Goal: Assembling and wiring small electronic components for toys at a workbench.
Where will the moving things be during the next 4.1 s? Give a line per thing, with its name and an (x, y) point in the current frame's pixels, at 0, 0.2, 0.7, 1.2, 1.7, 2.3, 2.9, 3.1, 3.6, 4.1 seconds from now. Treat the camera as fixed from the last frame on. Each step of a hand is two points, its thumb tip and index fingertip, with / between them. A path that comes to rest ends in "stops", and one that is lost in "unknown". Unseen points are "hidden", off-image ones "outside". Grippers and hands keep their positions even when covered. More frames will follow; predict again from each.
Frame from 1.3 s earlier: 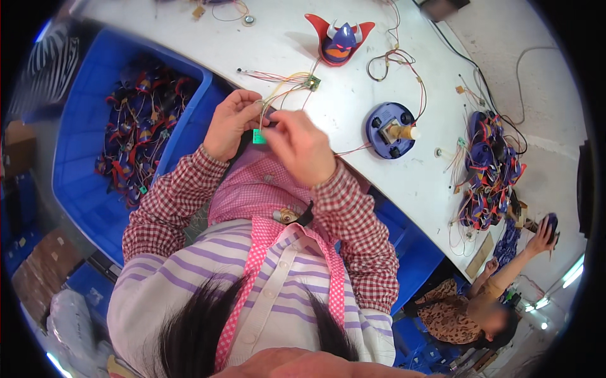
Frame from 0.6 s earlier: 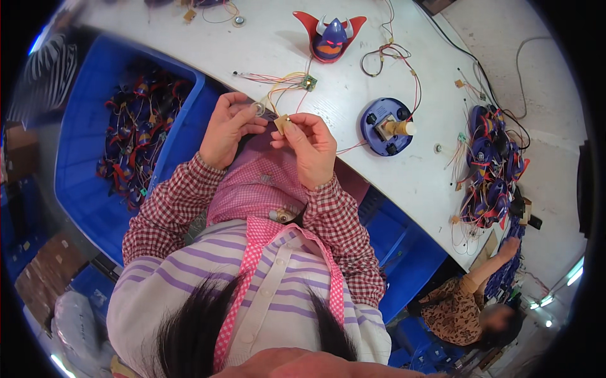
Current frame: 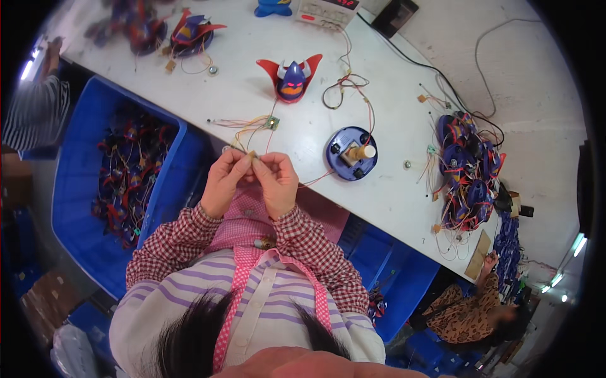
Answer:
wire harness with small circuit boards: (252, 135) (251, 133) (251, 134) (251, 133) (252, 133) (258, 134) (256, 137) (256, 137) (256, 137) (286, 136)
tan test plug with white knob and leads: (360, 152) (360, 152) (360, 152) (360, 152) (360, 152) (360, 152) (364, 153) (391, 148) (397, 150) (397, 150)
left hand: (248, 160)/(251, 163) (246, 157)/(247, 161) (244, 161)/(241, 165) (243, 158)/(240, 164) (245, 156)/(243, 161) (268, 145)/(267, 126) (351, 170)/(357, 121) (352, 168)/(356, 116) (293, 96)/(272, 71) (298, 80)/(299, 77)
right hand: (256, 165)/(261, 158) (261, 166)/(264, 158) (256, 171)/(252, 162) (256, 171)/(252, 163) (256, 170)/(252, 163) (370, 185)/(390, 170) (347, 154)/(356, 142) (384, 144)/(391, 139) (336, 142)/(350, 124) (303, 135)/(308, 131)

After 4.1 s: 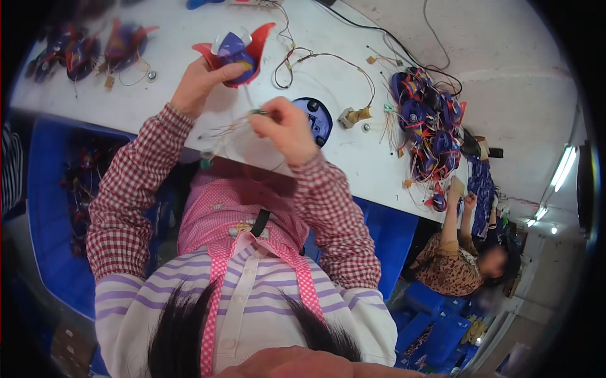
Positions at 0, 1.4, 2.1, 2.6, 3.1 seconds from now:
left hand: (239, 67)/(240, 62) (78, 35)/(76, 29) (111, 5)/(79, 29) (259, 86)/(275, 69) (415, 110)/(414, 102)

